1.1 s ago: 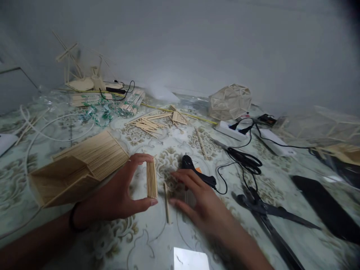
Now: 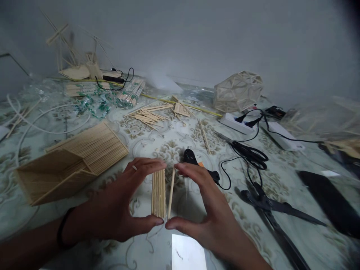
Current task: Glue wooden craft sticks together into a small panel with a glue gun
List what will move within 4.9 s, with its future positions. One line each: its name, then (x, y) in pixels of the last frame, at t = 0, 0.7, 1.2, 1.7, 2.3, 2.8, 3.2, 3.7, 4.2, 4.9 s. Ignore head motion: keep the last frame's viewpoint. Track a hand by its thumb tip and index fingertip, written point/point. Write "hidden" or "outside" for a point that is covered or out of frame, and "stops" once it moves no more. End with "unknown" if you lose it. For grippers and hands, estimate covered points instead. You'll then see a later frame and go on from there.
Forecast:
small panel of glued wooden sticks: (159, 193) (160, 198) (159, 199) (159, 199) (159, 202) (160, 202) (159, 200) (158, 200) (157, 199) (156, 203)
thin wooden craft stick: (171, 194) (168, 197) (166, 198) (167, 199) (167, 202) (167, 202) (167, 200) (166, 200) (164, 199) hidden
left hand: (155, 214)/(169, 167) (157, 218)/(173, 173) (154, 217)/(175, 175) (155, 220)/(172, 176) (154, 222)/(171, 176) (155, 222)/(169, 178) (156, 217)/(167, 178) (156, 217)/(171, 180) (152, 213)/(168, 181) (152, 225)/(167, 178)
right hand: (162, 224)/(175, 167) (159, 227)/(172, 167) (159, 228)/(171, 170) (161, 229)/(171, 170) (163, 235)/(171, 171) (162, 232)/(172, 170) (162, 225)/(178, 164) (160, 229)/(175, 167) (159, 224)/(172, 166) (169, 219)/(175, 170)

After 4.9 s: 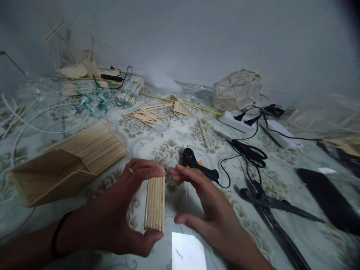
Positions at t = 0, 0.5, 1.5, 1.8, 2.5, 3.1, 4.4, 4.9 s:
small panel of glued wooden sticks: (155, 203) (154, 206) (159, 209) (158, 205) (156, 202) (154, 192) (150, 188) (154, 187)
left hand: (152, 225)/(167, 178) (149, 232)/(166, 185) (153, 228)/(164, 195) (152, 225)/(160, 192) (152, 225)/(155, 192) (156, 212)/(152, 187) (146, 205)/(148, 171) (150, 205)/(153, 170)
right hand: (169, 219)/(174, 170) (163, 206)/(166, 194) (163, 221)/(165, 223) (164, 232)/(166, 222) (162, 233)/(162, 219) (159, 224)/(163, 223) (206, 164)/(201, 160) (201, 174)/(195, 160)

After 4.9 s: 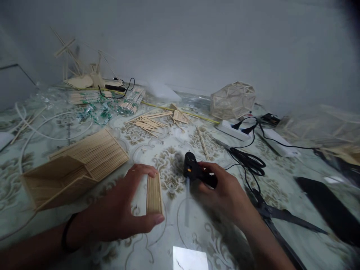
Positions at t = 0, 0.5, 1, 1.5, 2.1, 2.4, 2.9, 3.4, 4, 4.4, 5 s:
small panel of glued wooden sticks: (154, 194) (155, 191) (156, 189) (156, 189) (157, 191) (158, 193) (159, 196) (160, 199) (161, 202) (161, 204) (161, 206)
black hot glue gun with orange trigger: (197, 171) (211, 193) (196, 216) (195, 217) (194, 214) (196, 212) (196, 209) (198, 207) (199, 203) (200, 201) (202, 199)
left hand: (150, 212)/(154, 177) (158, 219)/(155, 174) (162, 220)/(154, 174) (163, 221)/(154, 175) (162, 224)/(156, 179) (163, 229)/(156, 180) (162, 231)/(157, 182) (163, 236)/(158, 185) (162, 240)/(160, 188) (162, 242)/(161, 190) (160, 244)/(162, 193)
right hand: (201, 181)/(195, 168) (189, 192)/(197, 201) (178, 230)/(179, 215) (177, 234)/(178, 217) (178, 228)/(177, 206) (179, 229)/(175, 200) (178, 224)/(176, 196) (178, 221)/(177, 195) (179, 213)/(179, 191) (179, 209)/(179, 190) (181, 205)/(182, 189)

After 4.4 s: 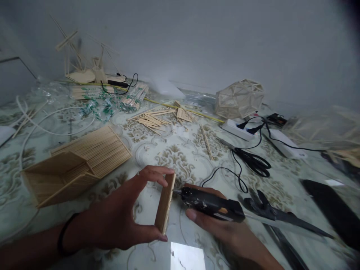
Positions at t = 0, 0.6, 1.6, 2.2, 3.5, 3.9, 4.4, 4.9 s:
small panel of glued wooden sticks: (165, 203) (166, 205) (166, 207) (166, 208) (159, 190) (154, 179) (148, 167) (148, 168)
thin wooden craft stick: hidden hidden hidden hidden hidden (157, 128) (164, 215) (159, 199)
black hot glue gun with orange trigger: (211, 204) (213, 200) (215, 198) (216, 198) (197, 173) stops
left hand: (166, 241)/(166, 189) (164, 243)/(167, 192) (163, 246)/(170, 194) (163, 244)/(171, 192) (164, 222)/(162, 170) (158, 204)/(157, 163) (153, 181)/(147, 151) (153, 182)/(146, 151)
right hand: (183, 209)/(183, 189) (185, 205)/(185, 188) (187, 202)/(188, 185) (188, 200)/(186, 188) (153, 135)/(155, 129) (158, 136)/(161, 131) (166, 199)/(164, 197) (151, 215)/(155, 178)

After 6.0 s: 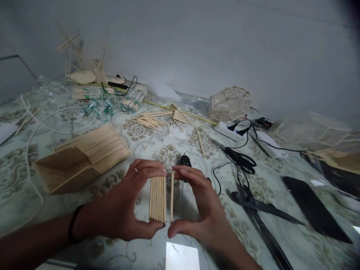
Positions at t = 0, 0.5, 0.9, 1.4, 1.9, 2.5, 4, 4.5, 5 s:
left hand: (155, 216)/(167, 177) (158, 220)/(170, 179) (158, 221)/(170, 180) (159, 225)/(170, 181) (154, 224)/(170, 179) (154, 220)/(169, 178) (153, 217)/(169, 182) (148, 224)/(164, 181) (147, 224)/(164, 181)
right hand: (168, 238)/(181, 173) (163, 241)/(178, 175) (162, 242)/(176, 174) (163, 251)/(177, 174) (166, 244)/(177, 173) (165, 234)/(179, 173) (160, 226)/(175, 174) (183, 179)/(186, 186) (193, 181)/(195, 205)

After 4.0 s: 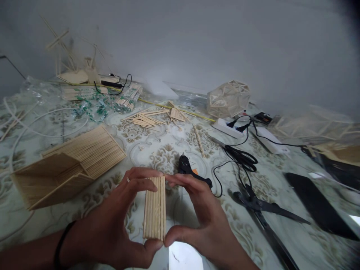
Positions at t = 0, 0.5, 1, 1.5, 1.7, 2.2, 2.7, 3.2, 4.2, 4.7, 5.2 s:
small panel of glued wooden sticks: (154, 208) (150, 210) (149, 209) (152, 214) (156, 210) (161, 211) (162, 214) (162, 212) (164, 211) (164, 209) (162, 203)
left hand: (149, 228)/(164, 190) (143, 236)/(158, 189) (143, 235)/(159, 189) (148, 242)/(161, 190) (154, 236)/(164, 186) (168, 258)/(167, 186) (165, 258)/(166, 185) (165, 268)/(166, 184) (164, 262)/(167, 185) (164, 258)/(165, 188) (155, 244)/(164, 168)
right hand: (156, 238)/(171, 179) (181, 184)/(184, 191) (191, 186)/(195, 211) (158, 237)/(162, 179) (159, 250)/(164, 176) (162, 259)/(166, 181) (161, 254)/(166, 186) (160, 264)/(166, 178) (157, 255)/(168, 176) (157, 256)/(168, 176) (156, 244)/(168, 171)

